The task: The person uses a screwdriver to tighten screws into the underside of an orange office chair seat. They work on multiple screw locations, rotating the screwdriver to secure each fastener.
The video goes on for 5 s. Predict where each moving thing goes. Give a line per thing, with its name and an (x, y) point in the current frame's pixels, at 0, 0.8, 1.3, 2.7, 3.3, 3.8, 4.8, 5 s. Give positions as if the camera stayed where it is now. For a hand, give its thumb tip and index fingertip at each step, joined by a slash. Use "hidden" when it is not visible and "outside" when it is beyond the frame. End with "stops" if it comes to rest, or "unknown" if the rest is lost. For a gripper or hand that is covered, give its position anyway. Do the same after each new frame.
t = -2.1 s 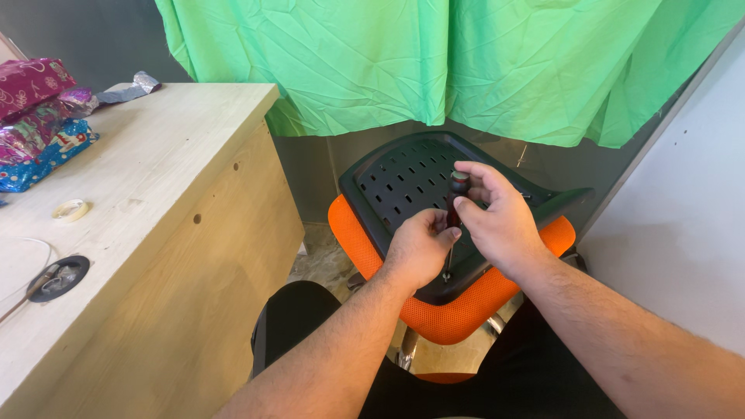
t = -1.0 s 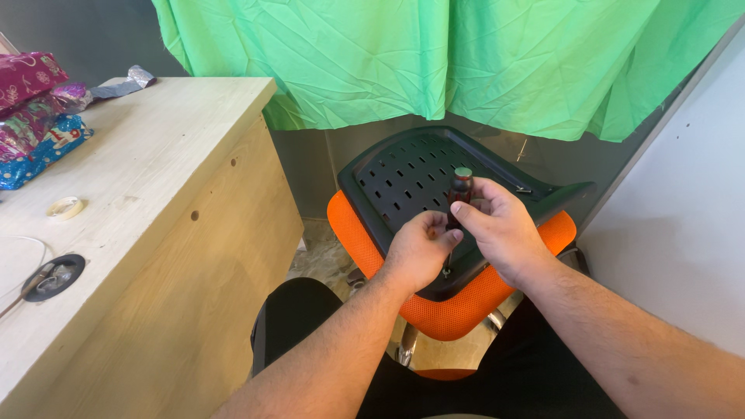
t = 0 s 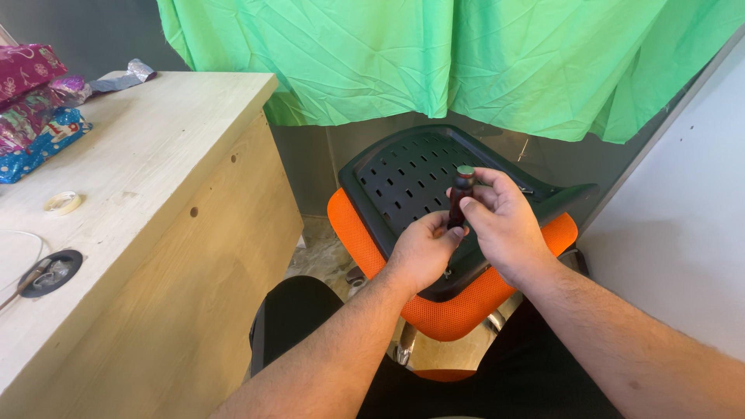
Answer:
left hand: (462, 230)/(465, 223) (466, 237)/(454, 227) (462, 232)/(455, 224) (465, 231)/(466, 222) (444, 277)/(446, 271) stops
right hand: (465, 200)/(464, 175) (458, 198)/(458, 169) (458, 199)/(459, 166) (466, 194)/(461, 157) (457, 201)/(457, 178) (463, 200)/(451, 165) (464, 189)/(449, 168) (463, 192)/(456, 167)

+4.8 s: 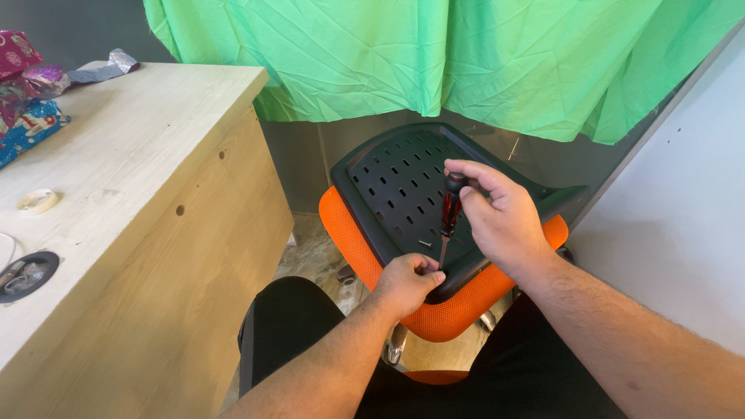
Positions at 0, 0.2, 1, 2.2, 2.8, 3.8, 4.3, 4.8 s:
red and black screwdriver: (449, 214) (454, 213) (451, 211) (468, 224) (464, 226) stops
left hand: (440, 277)/(436, 272) (440, 276)/(438, 271) (440, 278)/(436, 273) (424, 272)/(422, 262) (420, 267)/(424, 255) (406, 259)/(406, 247) (406, 258)/(412, 221) (427, 258)/(430, 248)
right hand: (462, 189)/(447, 167) (460, 191)/(453, 167) (458, 204)/(447, 164) (470, 227)/(472, 202) (466, 231)/(464, 209) (467, 229)/(466, 206) (464, 229)/(464, 206) (462, 225)/(463, 204)

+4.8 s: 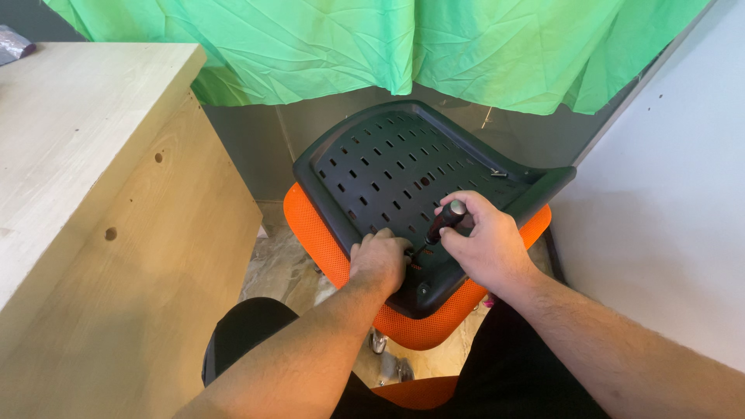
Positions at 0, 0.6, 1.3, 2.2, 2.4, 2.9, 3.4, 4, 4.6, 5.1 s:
red and black screwdriver: (440, 226) (471, 215) (461, 221) (462, 221) (455, 227) (461, 218) (460, 222) (445, 224) (414, 234) (415, 252)
left hand: (407, 263)/(410, 249) (443, 248)/(453, 245) (426, 273)/(416, 252) (407, 263)/(410, 235) (376, 257)/(372, 231) (439, 243)/(434, 179) (449, 316)/(433, 262) (407, 283)/(419, 255) (408, 244)/(414, 226) (407, 261)/(420, 241)
right hand: (442, 231)/(443, 206) (473, 211)/(486, 190) (463, 225)/(470, 201) (468, 224)/(481, 200) (458, 229)/(463, 210) (449, 220)/(452, 202) (455, 236)/(454, 211) (444, 246)/(435, 222) (434, 236)/(430, 232) (459, 263)/(453, 245)

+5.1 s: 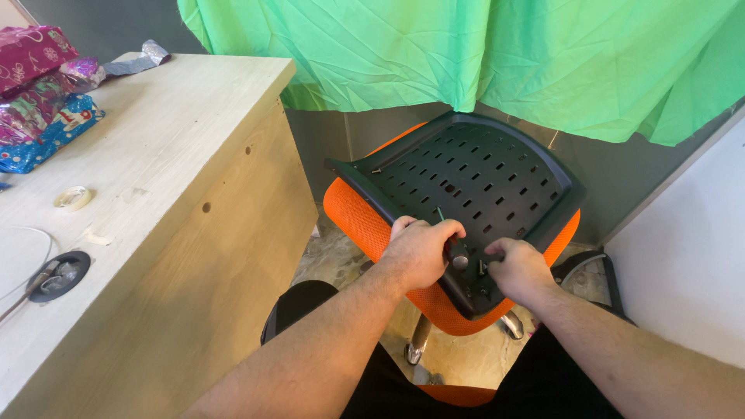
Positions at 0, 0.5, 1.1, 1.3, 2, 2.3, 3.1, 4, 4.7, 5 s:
right hand: (496, 267)/(491, 249) (490, 290)/(475, 266) (492, 287)/(474, 264) (489, 289)/(472, 262) (489, 284)/(472, 271) (479, 280)/(473, 275) (484, 283)/(481, 278) (477, 278)/(472, 261) (475, 286)/(471, 284) (472, 298)/(474, 295)

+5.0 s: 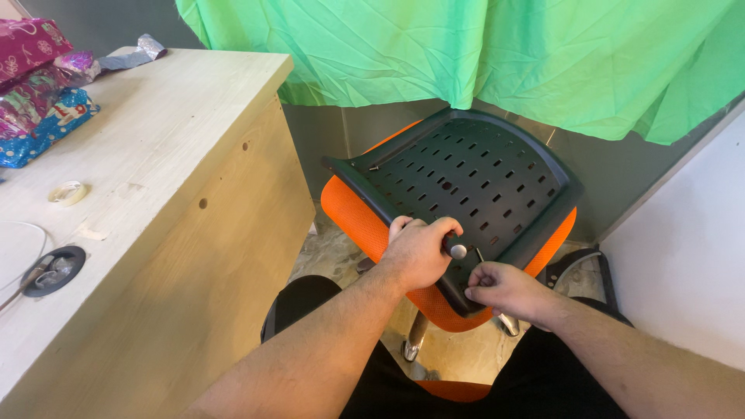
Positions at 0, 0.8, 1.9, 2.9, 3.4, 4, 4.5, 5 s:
red and black screwdriver: (451, 243) (452, 250) (443, 243) (443, 240) (447, 241) (516, 221) (530, 231) (526, 232)
left hand: (447, 253)/(458, 235) (445, 262)/(456, 241) (442, 252)/(451, 234) (447, 250)/(452, 233) (446, 250)/(452, 230) (476, 274)/(460, 262) (476, 291)/(457, 281) (460, 278)/(457, 281)
right hand: (469, 295)/(471, 292) (465, 287)/(463, 289) (475, 289)/(471, 279) (467, 278)/(480, 287) (475, 261)/(479, 263) (514, 218)/(515, 210) (526, 229)/(527, 224) (522, 232)/(519, 234)

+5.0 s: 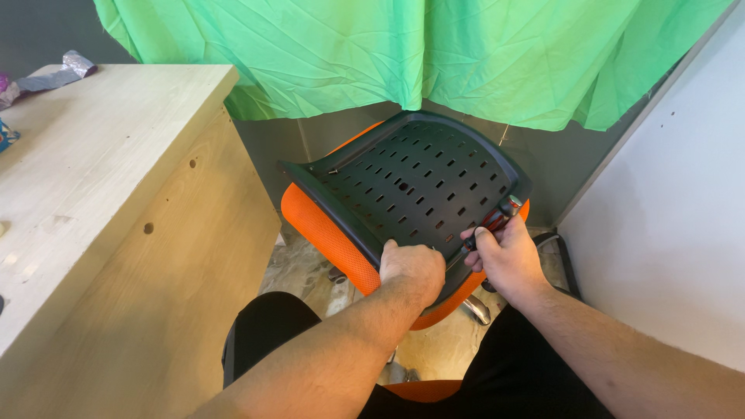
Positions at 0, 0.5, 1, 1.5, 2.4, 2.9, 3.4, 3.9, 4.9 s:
red and black screwdriver: (487, 229) (487, 225) (482, 225) (468, 222) (458, 225) (457, 223) (451, 224) (444, 224) (448, 219)
left hand: (427, 281)/(425, 285) (425, 276)/(425, 280) (423, 278)/(426, 283) (422, 277)/(424, 280) (463, 244)/(453, 227) (462, 232)/(459, 218) (454, 234)/(458, 228) (457, 240)/(442, 230) (454, 230)/(438, 202)
right hand: (483, 230)/(480, 232) (483, 225)/(485, 219) (469, 229)/(475, 219) (457, 234)/(479, 187) (465, 209)/(461, 189) (470, 203)/(458, 182) (456, 203)/(448, 187) (450, 209)/(443, 189) (459, 200)/(450, 186)

